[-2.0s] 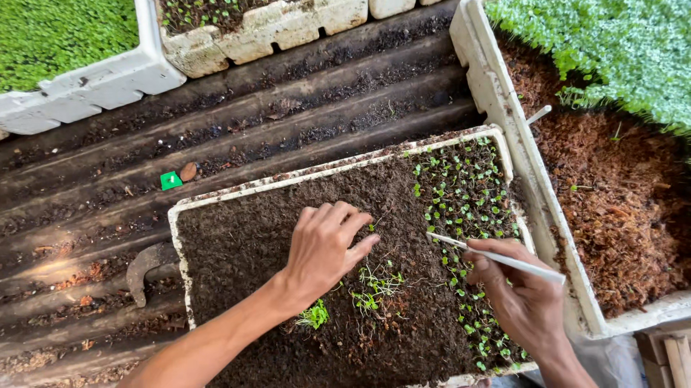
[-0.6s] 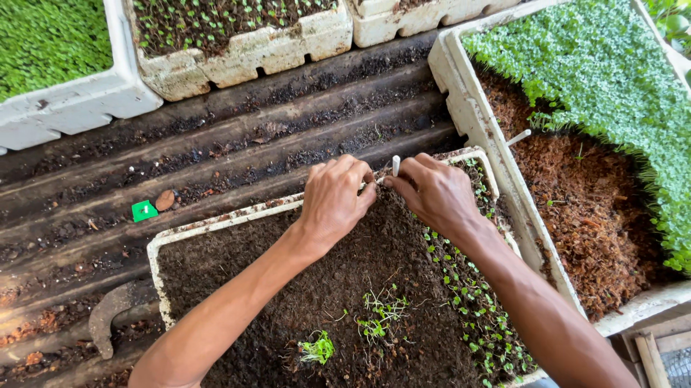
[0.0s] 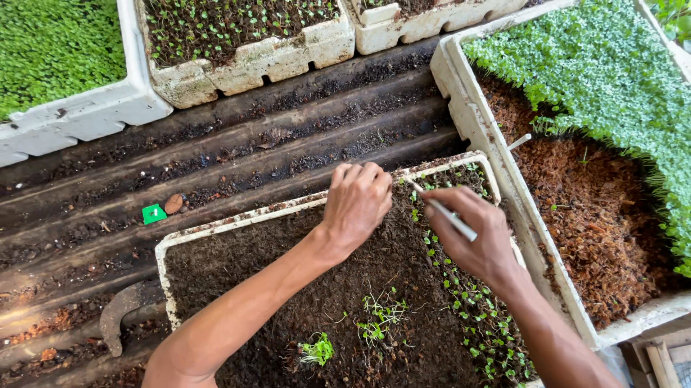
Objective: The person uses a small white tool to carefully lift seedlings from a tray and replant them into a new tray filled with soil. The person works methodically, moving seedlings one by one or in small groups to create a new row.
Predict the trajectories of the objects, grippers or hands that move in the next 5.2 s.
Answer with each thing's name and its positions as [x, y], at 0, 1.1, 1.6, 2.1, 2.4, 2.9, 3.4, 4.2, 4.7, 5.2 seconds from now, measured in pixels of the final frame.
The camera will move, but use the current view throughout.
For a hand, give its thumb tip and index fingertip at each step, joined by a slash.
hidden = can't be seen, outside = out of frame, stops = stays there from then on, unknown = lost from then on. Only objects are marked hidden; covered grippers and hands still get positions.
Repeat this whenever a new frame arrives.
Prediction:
white pointed planting tool: [444, 211] [425, 221] [422, 220] [442, 235] [488, 306] [495, 315] [446, 201] [410, 182] [443, 233] [427, 237]
tiny green seedling: hidden hidden hidden hidden [401, 294] hidden hidden [375, 193] [397, 185] hidden
left hand: [384, 190]/[385, 186] [378, 187]/[378, 181] [381, 209]/[388, 198] [384, 222]/[396, 210] [382, 282]/[409, 289] [364, 238]/[371, 225] [361, 230]/[360, 227] [368, 202]/[367, 199] [391, 198]/[390, 197] [393, 195]/[391, 196]
right hand: [427, 208]/[420, 201] [414, 222]/[408, 211] [414, 217]/[407, 209] [431, 239]/[418, 225] [476, 311]/[463, 290] [485, 320]/[471, 297] [428, 210]/[425, 205] [403, 193]/[406, 191] [430, 231]/[423, 219] [417, 240]/[410, 224]

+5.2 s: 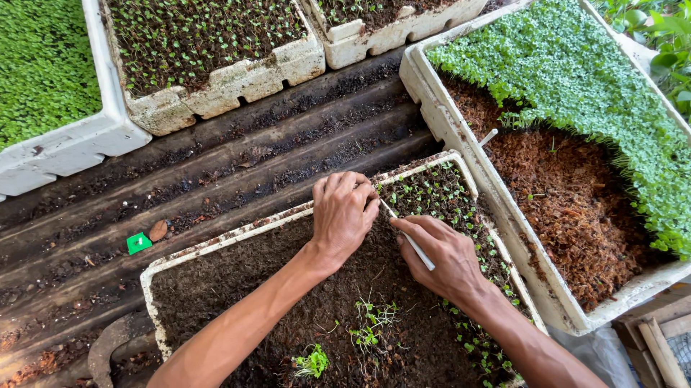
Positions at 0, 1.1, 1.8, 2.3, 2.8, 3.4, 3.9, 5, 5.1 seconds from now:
white pointed planting tool: [408, 236] [406, 226] [449, 278] [481, 296] [438, 255] [415, 202] [393, 192] [418, 243] [417, 243]
tiny green seedling: hidden hidden hidden [371, 291] [356, 239] [355, 227] [355, 217] [383, 202] [383, 203]
left hand: [373, 200]/[372, 201] [365, 212]/[367, 203] [363, 281]/[376, 274] [364, 291]/[374, 283] [336, 231]/[351, 224] [353, 230]/[358, 232] [349, 218]/[354, 213] [379, 211]/[386, 196] [380, 210]/[387, 195]
right hand: [400, 240]/[391, 225] [400, 230]/[390, 218] [440, 285]/[426, 267] [469, 302]/[454, 285] [425, 259]/[415, 247] [400, 211]/[397, 206] [384, 202]/[388, 200] [411, 248]/[401, 234] [409, 248]/[401, 235]

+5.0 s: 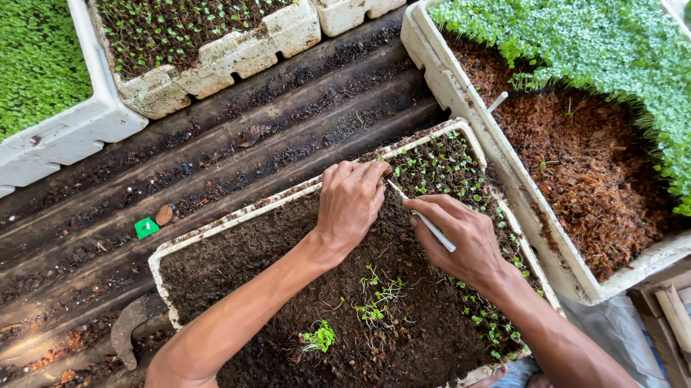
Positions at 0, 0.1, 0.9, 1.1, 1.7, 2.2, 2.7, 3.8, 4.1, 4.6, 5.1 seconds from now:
white pointed planting tool: [421, 217] [420, 217] [411, 212] [410, 211] [472, 243] [442, 201] [404, 177] [433, 189] [433, 227] [422, 225] [418, 217]
tiny green seedling: hidden hidden hidden hidden [378, 275] [369, 232] [344, 219] hidden hidden [387, 190] [385, 191]
left hand: [381, 185]/[388, 169] [382, 184]/[388, 169] [375, 207]/[380, 199] [380, 207]/[385, 197] [372, 287]/[391, 262] [356, 238]/[360, 232] [340, 219]/[342, 212] [369, 204]/[370, 195] [382, 195]/[384, 191] [380, 197]/[384, 188] [368, 213]/[372, 206]
right hand: [414, 222]/[403, 208] [412, 223]/[403, 209] [401, 208]/[399, 207] [400, 208]/[401, 208] [458, 249]/[443, 236] [428, 203]/[418, 192] [389, 186]/[393, 185] [413, 193]/[411, 188] [424, 231]/[415, 218] [413, 227]/[405, 214] [406, 215]/[403, 206]

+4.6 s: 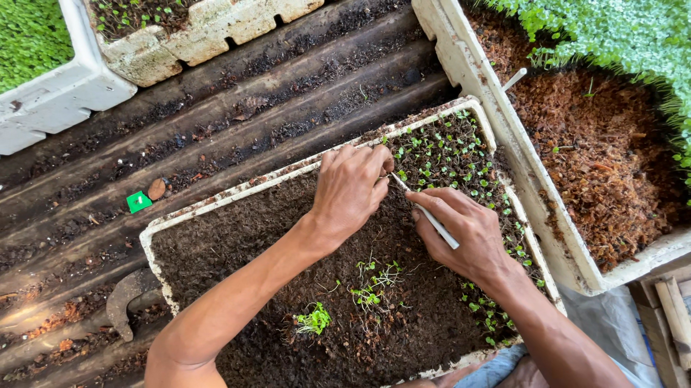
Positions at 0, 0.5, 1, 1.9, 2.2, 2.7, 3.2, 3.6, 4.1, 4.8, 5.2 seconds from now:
white pointed planting tool: [424, 211] [420, 202] [420, 207] [424, 209] [421, 211] [463, 246] [479, 273] [482, 268] [483, 266] [462, 208] [424, 176]
tiny green seedling: hidden hidden hidden hidden hidden hidden [371, 256] [357, 208] [360, 226] [366, 215] [358, 208]
left hand: [381, 179]/[386, 170] [367, 196]/[372, 189] [372, 197]/[379, 190] [368, 191]/[375, 181] [378, 192]/[388, 183] [366, 244]/[382, 236] [369, 239]/[372, 235] [353, 225]/[354, 194] [362, 243]/[365, 211] [356, 224]/[354, 225] [349, 210]/[346, 206]
right hand: [415, 212]/[406, 199] [408, 200]/[405, 190] [406, 208]/[401, 195] [413, 212]/[406, 200] [408, 209]/[402, 198] [450, 250]/[437, 230] [466, 275]/[453, 258] [468, 270]/[456, 253] [469, 267]/[456, 252] [442, 209]/[437, 200] [409, 184]/[408, 181]

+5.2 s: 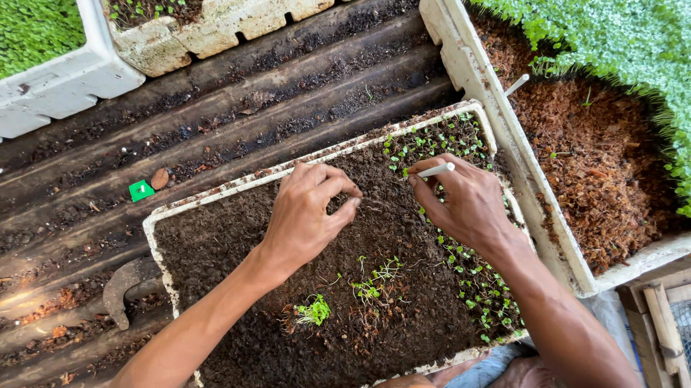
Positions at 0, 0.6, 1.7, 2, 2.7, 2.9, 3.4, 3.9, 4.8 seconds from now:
white pointed planting tool: [431, 171] [412, 171] [437, 220] [433, 217] [428, 217] [436, 218] [423, 217] [433, 218] [427, 222]
tiny green seedling: [365, 200] [372, 204] [387, 185] [391, 180] hidden hidden hidden hidden hidden
left hand: [355, 202]/[353, 198] [371, 186]/[366, 184] [391, 182]/[386, 181] [393, 181]/[387, 179] [383, 194]/[386, 191] [381, 195]/[386, 192] [382, 191]/[387, 188] stops
right hand: [416, 178]/[415, 176] [402, 177]/[405, 174] [424, 222]/[416, 204] [419, 217]/[413, 202] [414, 211]/[408, 202] [422, 219]/[413, 205] [411, 216]/[406, 203] [423, 221]/[415, 205] [417, 221]/[409, 205]

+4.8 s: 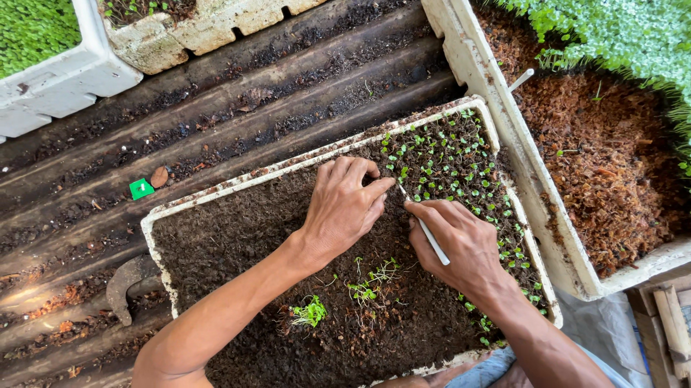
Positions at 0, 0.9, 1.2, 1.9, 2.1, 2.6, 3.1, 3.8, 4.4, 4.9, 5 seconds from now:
white pointed planting tool: [423, 225] [462, 213] [440, 194] [409, 189] [401, 182] [477, 217] [448, 234] [434, 229] [423, 221] [437, 225] [431, 230]
left hand: [381, 194]/[387, 186] [346, 202]/[350, 200] [344, 202]/[343, 201] [326, 206]/[330, 204] [319, 202]/[323, 196] [396, 199]/[399, 194] [391, 193]/[392, 187] [394, 190]/[396, 182] [388, 206]/[396, 200] [386, 199]/[392, 193] [388, 200]/[394, 192]
right hand: [413, 224]/[405, 207] [441, 207]/[431, 195] [422, 195]/[418, 190] [400, 189]/[403, 186] [399, 189]/[403, 186] [455, 214]/[449, 200] [440, 239]/[433, 219] [427, 231]/[417, 218] [414, 219]/[412, 212] [429, 230]/[421, 214] [425, 233]/[414, 219]

